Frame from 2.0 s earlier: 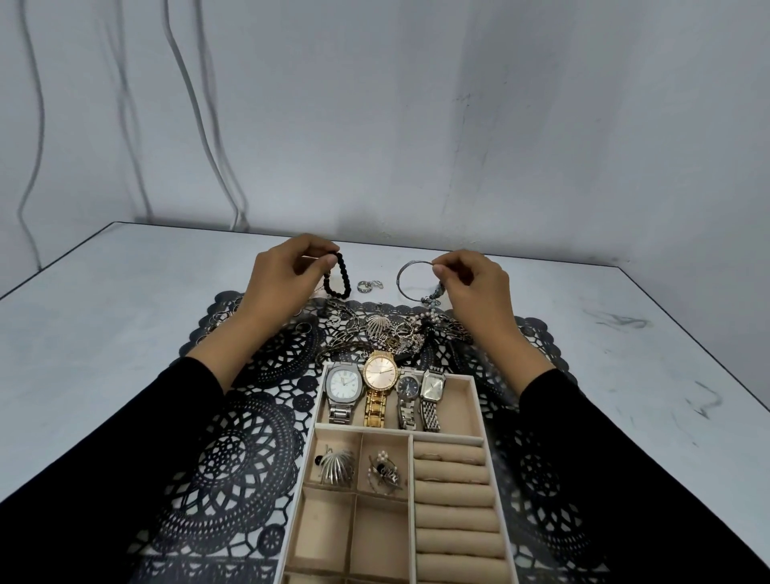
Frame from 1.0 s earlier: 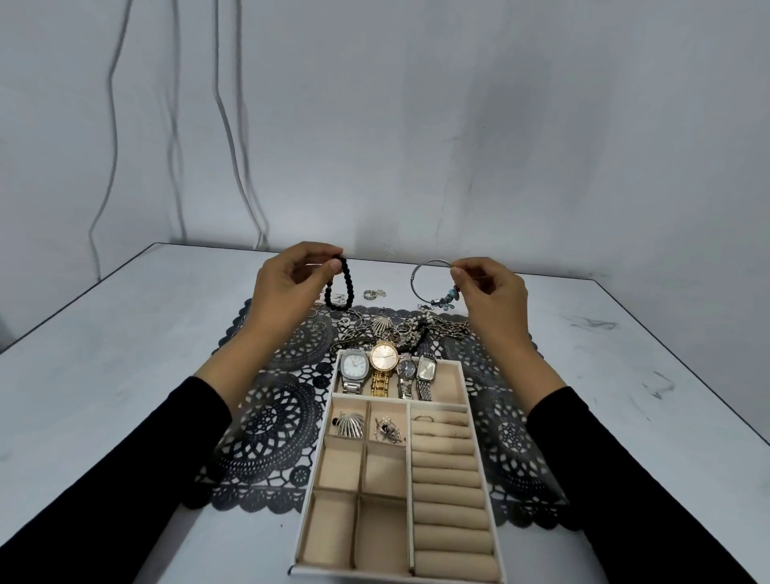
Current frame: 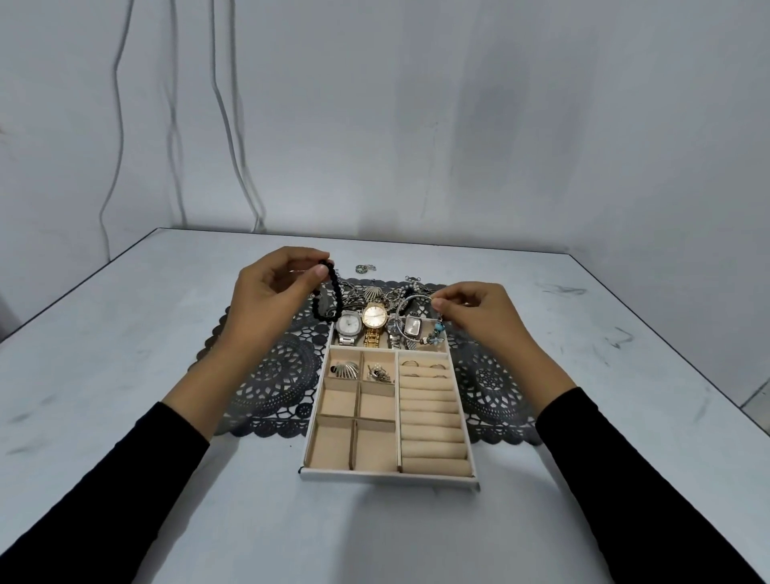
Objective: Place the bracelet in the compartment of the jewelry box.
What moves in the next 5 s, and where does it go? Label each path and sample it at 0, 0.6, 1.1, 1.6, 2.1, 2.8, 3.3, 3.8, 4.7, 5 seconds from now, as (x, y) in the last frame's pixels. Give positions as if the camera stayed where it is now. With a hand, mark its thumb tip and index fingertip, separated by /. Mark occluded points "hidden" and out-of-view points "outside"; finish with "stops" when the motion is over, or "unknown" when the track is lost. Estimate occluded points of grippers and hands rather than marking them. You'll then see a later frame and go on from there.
black beaded bracelet: (327, 293) (333, 296) (335, 299) (336, 301) (346, 323) (341, 367) (343, 383) (348, 389) (351, 392) (355, 392)
left hand: (323, 270)/(326, 255) (329, 273)/(333, 258) (330, 276)/(333, 262) (332, 279)/(335, 263) (339, 297)/(343, 281) (334, 346)/(343, 327) (338, 364)/(341, 354) (337, 383)/(342, 367) (344, 391)/(360, 376) (343, 395)/(377, 368)
right hand: (433, 302)/(430, 297) (428, 318)/(426, 315) (428, 322)/(420, 317) (439, 312)/(435, 305) (479, 351)/(477, 333) (480, 359)/(481, 343) stops

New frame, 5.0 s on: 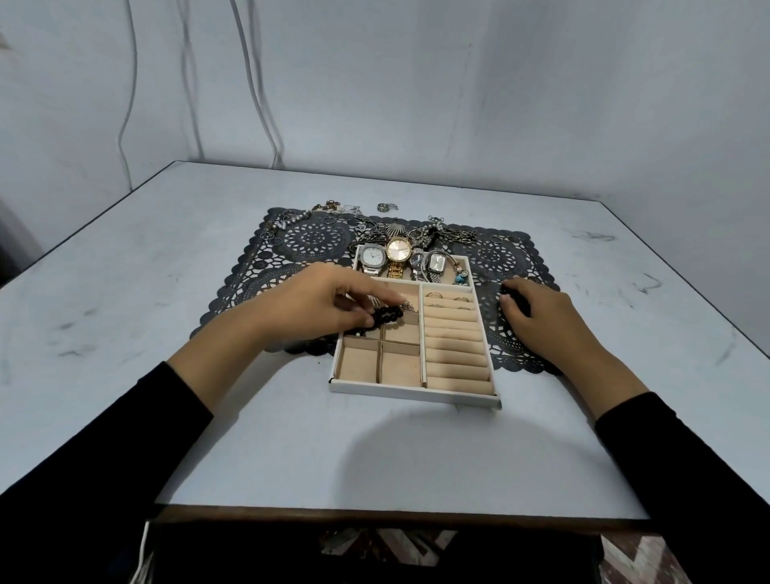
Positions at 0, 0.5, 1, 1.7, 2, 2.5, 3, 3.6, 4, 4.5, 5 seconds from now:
black beaded bracelet: (380, 318) (366, 330) stops
left hand: (369, 319)/(403, 294) (381, 326)/(391, 317) (378, 328)/(384, 320) (373, 331)/(381, 318) (367, 293)/(375, 276) (343, 249)/(340, 221) (356, 230)/(352, 214) (371, 215)/(373, 206) (377, 206)/(382, 199) (374, 203)/(380, 209) (378, 210)/(383, 211)
right hand: (503, 295)/(502, 282) (504, 295)/(503, 281) (504, 296)/(503, 282) (504, 295)/(502, 284) (505, 289)/(505, 277) (483, 258)/(486, 239) (466, 236)/(467, 220) (426, 209)/(420, 199) (405, 206)/(393, 200) (401, 209)/(393, 203) (411, 211)/(406, 211)

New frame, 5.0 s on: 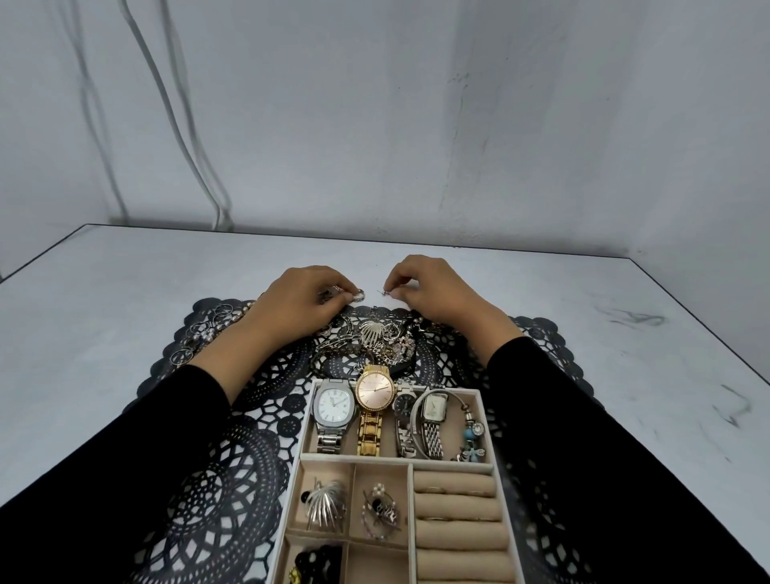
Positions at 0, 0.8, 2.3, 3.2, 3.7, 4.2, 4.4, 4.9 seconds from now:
silver band ring: (357, 296) (349, 287) (301, 430) (311, 433) (315, 447) (317, 455) (320, 477) (319, 492)
small thin silver ring: (385, 293) (405, 289) (381, 479) (377, 500) (374, 502) (377, 509) stops
left hand: (350, 296)/(357, 295) (338, 290)/(344, 289) (279, 475)/(284, 437) (287, 477)/(292, 441) (293, 498)/(301, 453) (295, 500)/(303, 466) (301, 518)/(309, 482) (298, 533)/(316, 501)
right hand: (396, 293)/(388, 292) (412, 290)/(409, 287) (400, 490)/(384, 464) (384, 495)/(366, 497) (379, 497)/(364, 493) (496, 429)/(489, 393) (523, 448)/(522, 403) (524, 458)/(521, 412)

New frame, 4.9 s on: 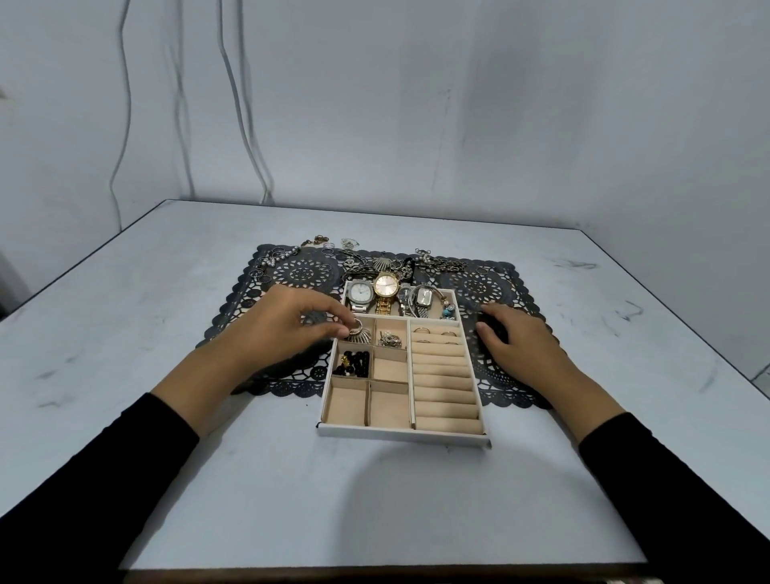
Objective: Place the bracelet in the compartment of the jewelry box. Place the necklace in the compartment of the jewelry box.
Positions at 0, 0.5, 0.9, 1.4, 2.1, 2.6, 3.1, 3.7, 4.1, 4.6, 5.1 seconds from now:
pearl strand bracelet: (422, 254) (422, 254) (422, 254) (422, 254) (422, 254) (424, 257) (424, 257) (426, 249) (424, 234) (418, 215) (419, 194)
thin pale beaded bracelet: (349, 243) (349, 243) (349, 243) (349, 243) (349, 243) (355, 244) (359, 245) (358, 245) (356, 241) (357, 227) (354, 219)
left hand: (347, 334)/(356, 320) (348, 325)/(356, 309) (320, 296)/(317, 274) (332, 265)/(328, 241) (350, 240)/(353, 236) (348, 239)/(351, 237) (350, 245)/(357, 243) (349, 246)/(354, 246) (348, 234)/(352, 235) (353, 220)/(354, 223) (348, 214)/(351, 216)
right hand: (480, 323)/(481, 304) (480, 322)/(480, 304) (481, 306)/(485, 292) (456, 269)/(459, 253) (425, 248)/(414, 244) (427, 252)/(421, 253) (427, 252)/(421, 254) (430, 241)/(426, 241) (429, 225)/(427, 223) (428, 198)/(426, 195) (433, 162)/(432, 155)

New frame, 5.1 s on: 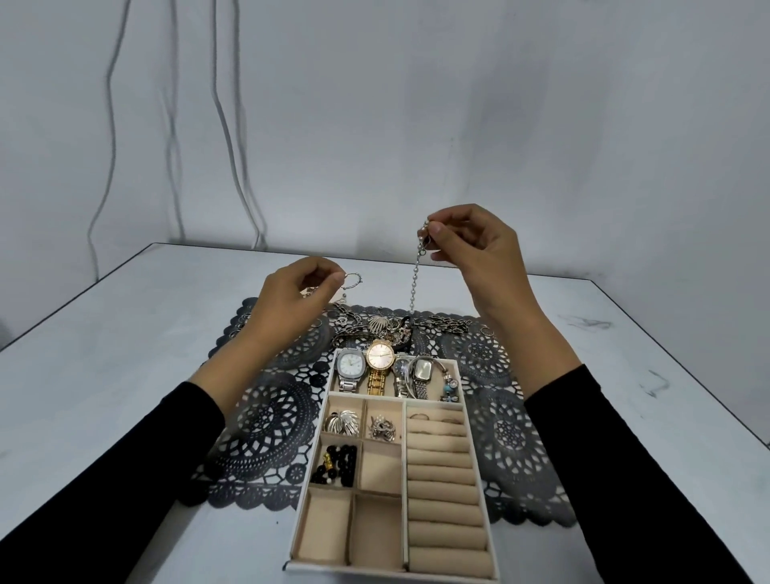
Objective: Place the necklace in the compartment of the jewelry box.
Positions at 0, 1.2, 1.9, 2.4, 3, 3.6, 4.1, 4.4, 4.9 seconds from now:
pearl strand bracelet: (417, 263) (400, 420) (396, 450) (386, 455) (382, 469) stops
thin pale beaded bracelet: (346, 283) (331, 370) (333, 376) (328, 369) (331, 370) (335, 376) (339, 383) (340, 400) (339, 454)
left hand: (340, 276)/(343, 278) (311, 371)/(318, 363) (310, 373)/(317, 365) (307, 366)/(314, 362) (310, 370)/(317, 364) (315, 376)/(322, 368) (318, 387)/(326, 381) (318, 403)/(326, 398) (320, 462)/(328, 454)
right hand: (434, 228)/(432, 221) (419, 365)/(411, 350) (411, 419)/(401, 404) (401, 434)/(394, 418) (387, 461)/(382, 447) (376, 469)/(365, 456) (431, 413)/(421, 393) (493, 403)/(491, 377) (488, 432)/(492, 407)

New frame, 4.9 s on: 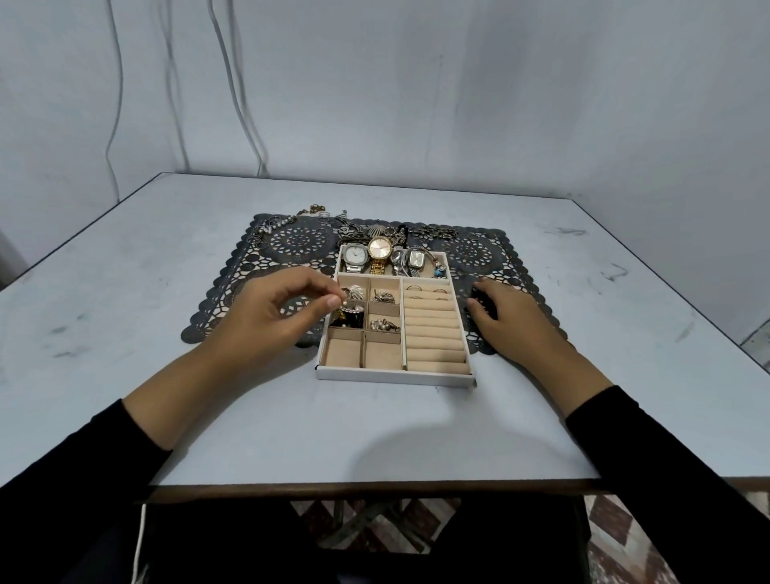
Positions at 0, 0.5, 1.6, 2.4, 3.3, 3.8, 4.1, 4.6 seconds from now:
thin pale beaded bracelet: (350, 302) (348, 344) (341, 358) stops
silver shell pendant: (377, 230) (377, 230) (377, 230) (377, 230) (377, 223) (379, 224) (381, 221) (391, 211)
left hand: (337, 300)/(342, 297) (334, 331)/(341, 326) (333, 327)/(345, 314) (322, 245)/(318, 217) (348, 226)/(353, 216) (350, 226)/(345, 224) (348, 226)/(345, 226) (348, 223)/(351, 220)
right hand: (470, 301)/(474, 286) (469, 300)/(474, 288) (470, 298)/(474, 285) (458, 246)/(465, 229) (379, 230)/(378, 224) (382, 230)/(384, 224) (386, 226)/(389, 224) (397, 212)/(402, 214)

